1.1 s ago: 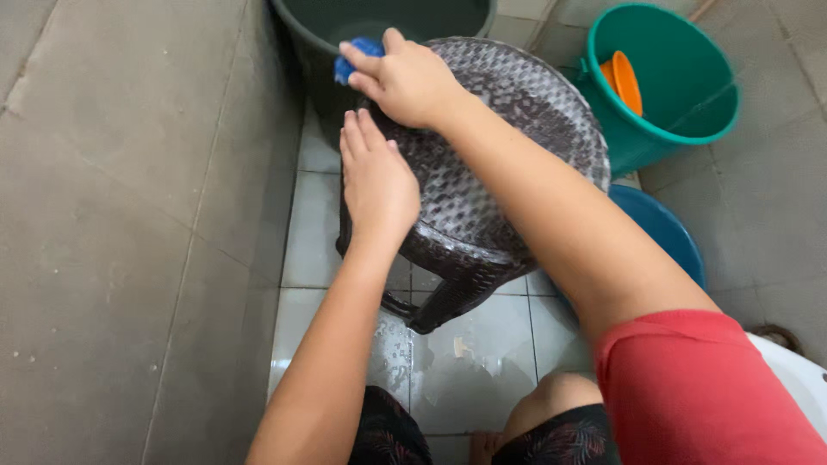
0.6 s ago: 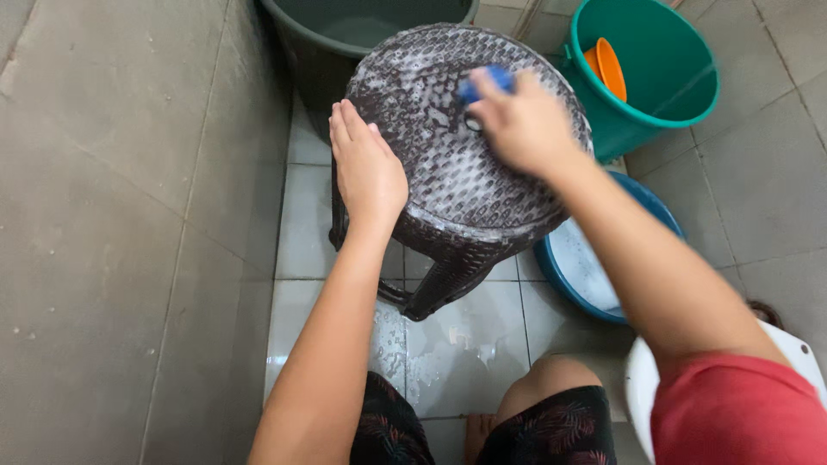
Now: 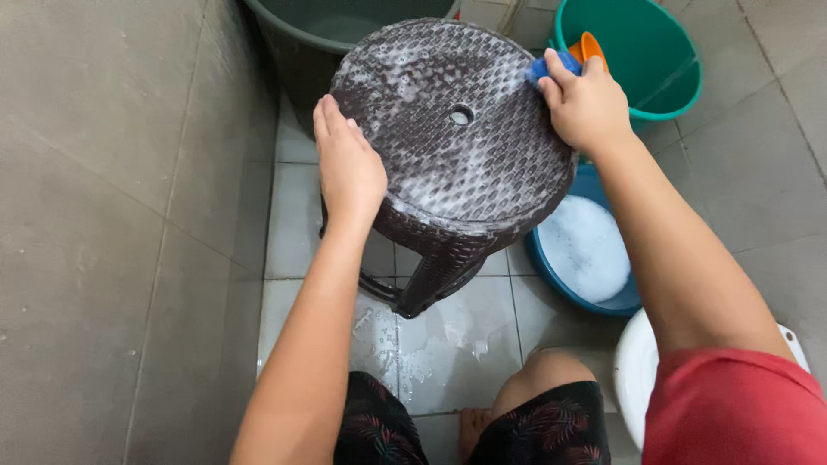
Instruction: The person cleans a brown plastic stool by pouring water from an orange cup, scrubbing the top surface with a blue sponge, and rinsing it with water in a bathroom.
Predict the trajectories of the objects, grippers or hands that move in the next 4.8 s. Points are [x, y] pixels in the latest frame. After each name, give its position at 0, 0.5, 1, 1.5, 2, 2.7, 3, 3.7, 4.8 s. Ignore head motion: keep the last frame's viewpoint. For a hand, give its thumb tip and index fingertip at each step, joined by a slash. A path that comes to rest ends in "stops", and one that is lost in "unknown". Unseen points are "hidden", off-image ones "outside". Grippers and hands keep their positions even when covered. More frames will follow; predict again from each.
blue sponge: [552, 68] [560, 138] [563, 148] [502, 45] [402, 134] [373, 121] [514, 98] [458, 33] [381, 128]
right hand: [531, 90]/[535, 57] [543, 169]/[536, 142] [535, 187]/[534, 154] [487, 61]/[492, 28] [403, 169]/[385, 128] [379, 153]/[366, 110] [495, 123]/[494, 90] [447, 57]/[449, 30] [389, 161]/[374, 120]

